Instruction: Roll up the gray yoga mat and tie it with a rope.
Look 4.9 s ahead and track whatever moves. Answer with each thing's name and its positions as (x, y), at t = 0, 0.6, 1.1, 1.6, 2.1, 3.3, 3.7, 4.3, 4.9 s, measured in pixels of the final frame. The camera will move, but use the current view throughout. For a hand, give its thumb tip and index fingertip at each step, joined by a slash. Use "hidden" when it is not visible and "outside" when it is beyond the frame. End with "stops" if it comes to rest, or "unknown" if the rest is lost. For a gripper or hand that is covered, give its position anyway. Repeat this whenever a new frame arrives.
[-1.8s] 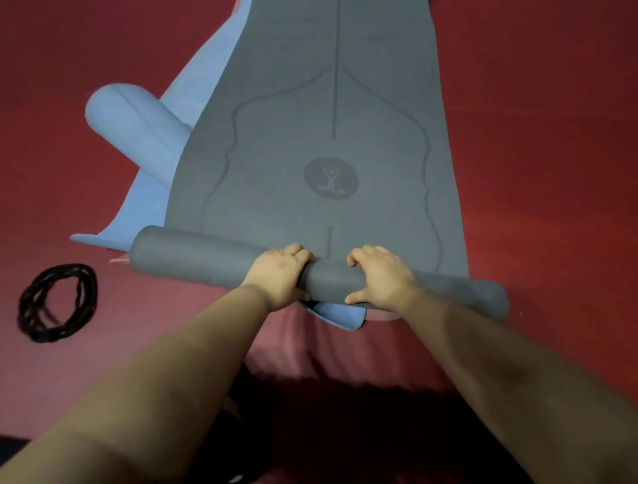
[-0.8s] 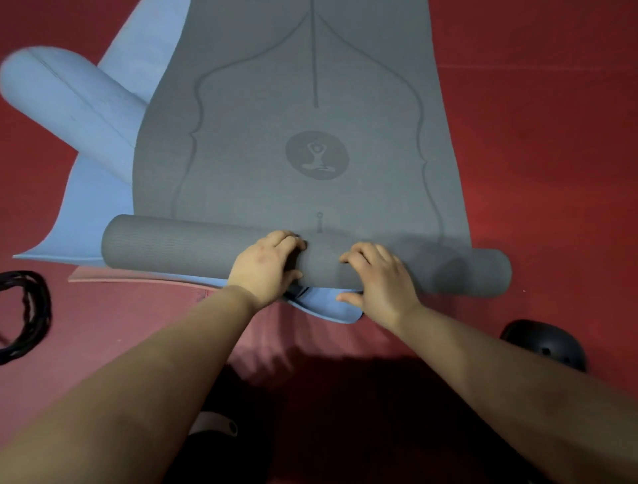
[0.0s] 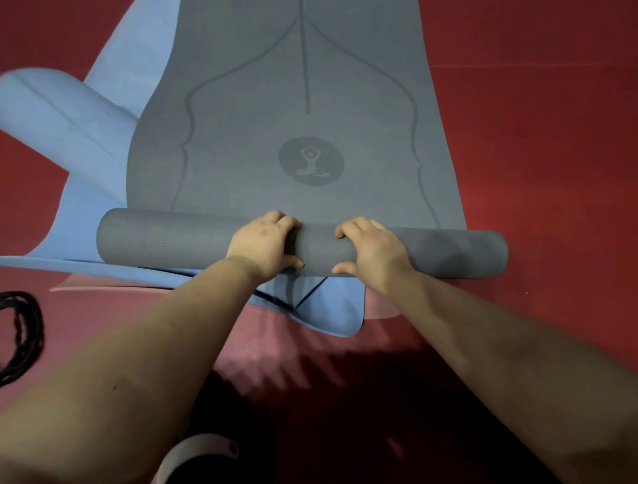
gray yoga mat: (302, 168) (303, 144) (307, 129) (304, 111) (304, 104) (305, 78) (306, 74) (309, 71) (311, 190)
left hand: (302, 257)/(297, 216) (301, 232)/(297, 198) (304, 209)/(300, 185) (308, 176)/(304, 153) (312, 163)/(306, 135) (309, 147)/(299, 107) (301, 145)/(298, 103) (310, 167)/(304, 117) (330, 342)/(320, 274)
right hand: (331, 266)/(338, 232) (334, 240)/(337, 205) (333, 220)/(339, 182) (331, 192)/(341, 161) (329, 166)/(340, 142) (332, 133)/(339, 104) (327, 146)/(336, 105) (341, 169)/(350, 123) (361, 334)/(369, 275)

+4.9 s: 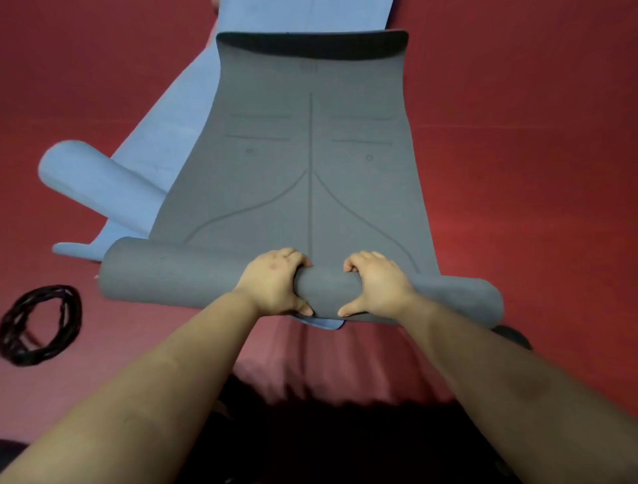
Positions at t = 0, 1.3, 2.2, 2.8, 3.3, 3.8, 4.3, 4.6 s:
gray yoga mat: (304, 205) (304, 200) (308, 171) (311, 149) (314, 140) (313, 135) (313, 131) (313, 129)
left hand: (313, 315)/(308, 267) (323, 268)/(312, 251) (317, 224)/(311, 200) (317, 200)/(313, 176) (320, 183)/(317, 161) (325, 168)/(321, 145) (323, 179)/(322, 142) (318, 185)/(324, 139)
right hand: (337, 311)/(345, 268) (328, 261)/(336, 249) (326, 223)/(329, 206) (329, 205)/(337, 182) (325, 189)/(331, 168) (324, 177)/(333, 152) (327, 180)/(335, 147) (329, 179)/(335, 141)

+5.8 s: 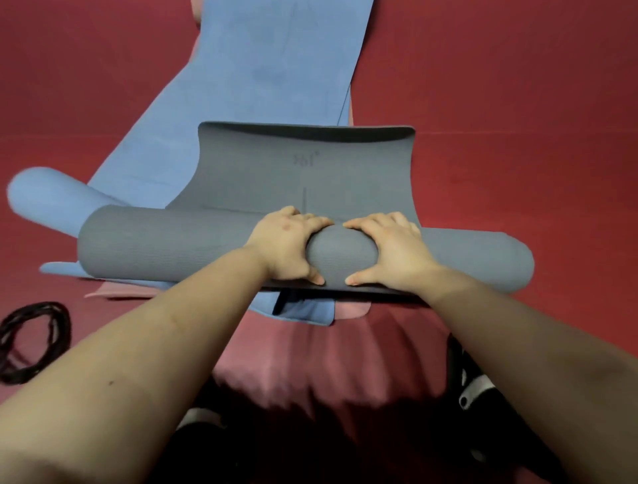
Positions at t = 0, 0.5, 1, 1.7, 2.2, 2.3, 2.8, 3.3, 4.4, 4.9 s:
gray yoga mat: (309, 215) (300, 272) (297, 266) (297, 248) (299, 233) (301, 233) (306, 216) (309, 204) (314, 183) (314, 172)
left hand: (323, 286)/(331, 225) (313, 364)/(319, 303) (312, 349)/(307, 298) (316, 302)/(302, 290) (308, 258)/(299, 253) (308, 262)/(298, 257) (313, 245)/(305, 238) (312, 227)/(308, 212) (321, 190)/(320, 163) (320, 178)/(324, 149)
right hand: (345, 281)/(343, 224) (331, 362)/(332, 303) (322, 348)/(332, 305) (316, 294)/(328, 267) (321, 275)/(327, 246) (322, 268)/(329, 244) (318, 241)/(328, 219) (319, 226)/(328, 201) (325, 201)/(336, 176) (329, 183)/(338, 156)

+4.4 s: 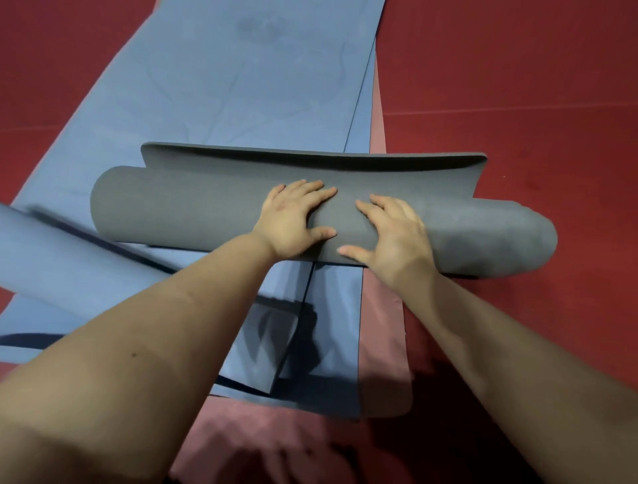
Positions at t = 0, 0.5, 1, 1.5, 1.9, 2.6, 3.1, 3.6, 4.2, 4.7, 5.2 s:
gray yoga mat: (324, 212) (324, 191) (329, 177) (332, 204) (347, 323) (350, 284) (352, 246) (354, 207) (363, 176) (357, 182) (424, 105)
left hand: (336, 223)/(334, 177) (334, 201)/(340, 153) (329, 199)/(325, 134) (312, 234)/(328, 168) (336, 362)/(345, 288) (367, 277)/(356, 243) (361, 236)/(353, 196) (361, 184)/(354, 162) (374, 179)/(356, 186) (387, 182)/(381, 198) (522, 225)/(424, 195)
right hand: (342, 244)/(360, 200) (349, 210)/(363, 164) (354, 220)/(358, 144) (368, 245)/(365, 184) (405, 375)/(396, 294) (368, 300)/(388, 249) (372, 273)/(395, 222) (374, 226)/(395, 179) (394, 204)/(399, 137) (396, 216)/(402, 152) (474, 285)/(584, 185)

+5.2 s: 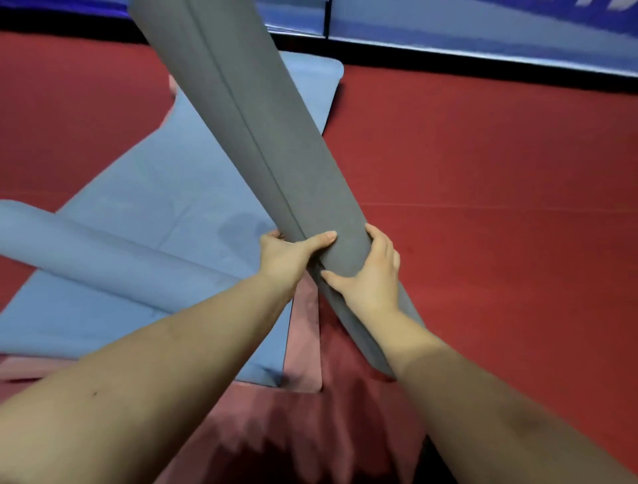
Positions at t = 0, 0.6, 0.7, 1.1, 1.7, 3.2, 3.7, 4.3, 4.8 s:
gray yoga mat: (294, 190) (257, 213) (313, 257) (344, 272) outside hidden hidden hidden hidden
left hand: (333, 237)/(304, 231) (304, 431)/(229, 319) outside/(256, 336) outside/(267, 321) unknown
right hand: (324, 271)/(366, 226) (269, 441)/(368, 254) (254, 437)/(374, 242) (296, 439)/(419, 287) outside/(450, 355) unknown

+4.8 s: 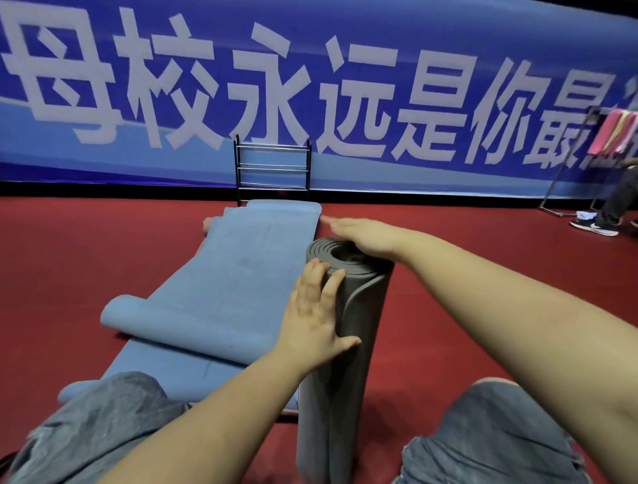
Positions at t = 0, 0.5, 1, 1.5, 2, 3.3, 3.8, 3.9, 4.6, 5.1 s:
gray yoga mat: (339, 359) (328, 360) (306, 359) (271, 353) (233, 346) (137, 417) (121, 464) (122, 462) (142, 432) (132, 443)
coiled black rope: (6, 464) (6, 464) (6, 464) (6, 464) (6, 464) (6, 464) outside outside (7, 476) (11, 466)
left hand: (359, 347)/(338, 265) (340, 336)/(314, 263) (298, 288)/(283, 249) (238, 279)/(228, 255) (147, 282)/(171, 268) (37, 450)/(49, 434) outside outside outside outside/(0, 450)
right hand: (329, 227)/(321, 219) (339, 277)/(340, 247) (301, 273)/(302, 250) (241, 277)/(246, 249) (165, 322)/(177, 264) (67, 435)/(50, 419) (62, 476)/(47, 452) (62, 475)/(49, 451) (71, 441)/(66, 414) (70, 458)/(64, 430)

